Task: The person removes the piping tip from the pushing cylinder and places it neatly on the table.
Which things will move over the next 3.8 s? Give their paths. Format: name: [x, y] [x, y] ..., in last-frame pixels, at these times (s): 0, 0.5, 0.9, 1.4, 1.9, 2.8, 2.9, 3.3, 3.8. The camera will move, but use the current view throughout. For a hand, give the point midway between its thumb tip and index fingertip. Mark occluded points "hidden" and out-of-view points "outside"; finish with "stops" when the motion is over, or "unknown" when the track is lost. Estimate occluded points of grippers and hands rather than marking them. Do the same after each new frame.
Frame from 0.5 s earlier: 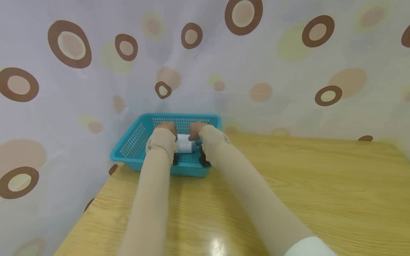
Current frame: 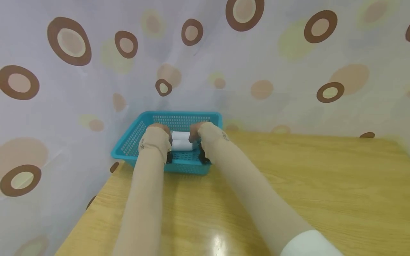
white icing syringe cylinder: [179, 146] [182, 145] [183, 145] [183, 147] [184, 139] [195, 125] [198, 124] [220, 118] [244, 120]
grey-blue screw ring: [195, 145] hidden hidden hidden hidden [207, 123] [211, 121] [234, 116] [260, 118]

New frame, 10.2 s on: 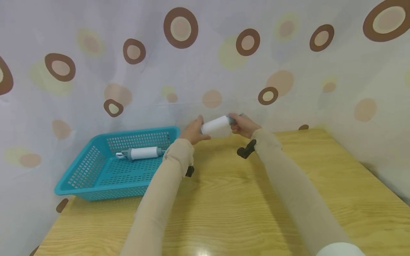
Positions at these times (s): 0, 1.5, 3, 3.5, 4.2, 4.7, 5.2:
white icing syringe cylinder: [215, 125] [218, 138] [229, 147] [228, 148] [234, 146] stops
grey-blue piping tip: [240, 115] [239, 120] [239, 123] [240, 123] [240, 125] [236, 126] [236, 127]
left hand: [212, 132] [213, 137] [222, 147] [221, 150] [228, 135] [236, 124] [237, 125]
right hand: [232, 118] [238, 119] [238, 121] [239, 122] [240, 123] stops

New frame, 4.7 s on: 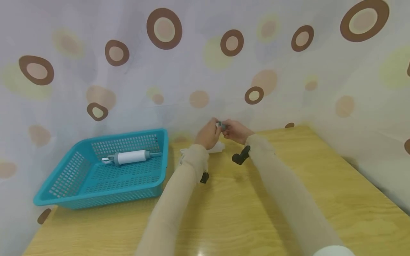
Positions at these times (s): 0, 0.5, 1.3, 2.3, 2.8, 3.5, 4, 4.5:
grey-blue piping tip: [224, 126] [224, 127] [221, 126] [225, 129] [227, 131] [230, 134] [233, 139] [234, 146]
grey-blue screw ring: [220, 124] [220, 125] [225, 127] [229, 130] [233, 130] [237, 130] [244, 133] [245, 140]
left hand: [224, 124] [225, 125] [227, 126] [232, 131] [233, 132] [233, 136] [234, 144] [231, 146]
right hand: [225, 124] [226, 125] [228, 126] [232, 128] [236, 128] [241, 128] [246, 132] [246, 140]

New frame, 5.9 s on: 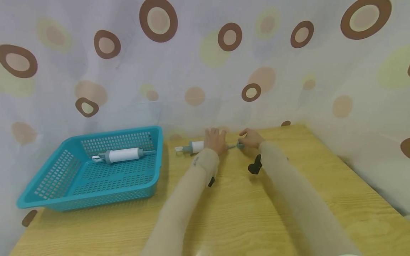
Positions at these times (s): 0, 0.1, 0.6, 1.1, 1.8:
left hand: [230, 139] [229, 138] [219, 133] [211, 129] [192, 124]
right hand: [242, 138] [241, 137] [230, 130] [217, 129] [202, 129]

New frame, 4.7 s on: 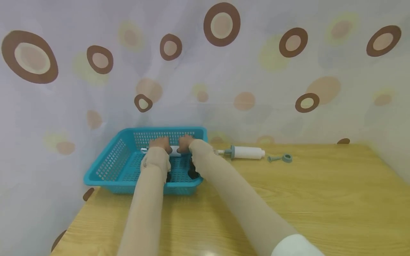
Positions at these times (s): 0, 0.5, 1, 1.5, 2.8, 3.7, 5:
white icing syringe cylinder: [172, 151] [172, 154] [173, 159] [171, 159] [194, 132] [231, 131] [249, 129]
left hand: [175, 144] [175, 151] [173, 158] [171, 162] [194, 136] [228, 134] [243, 134]
right hand: [185, 146] [187, 151] [188, 159] [188, 157] [212, 132] [249, 131] [268, 122]

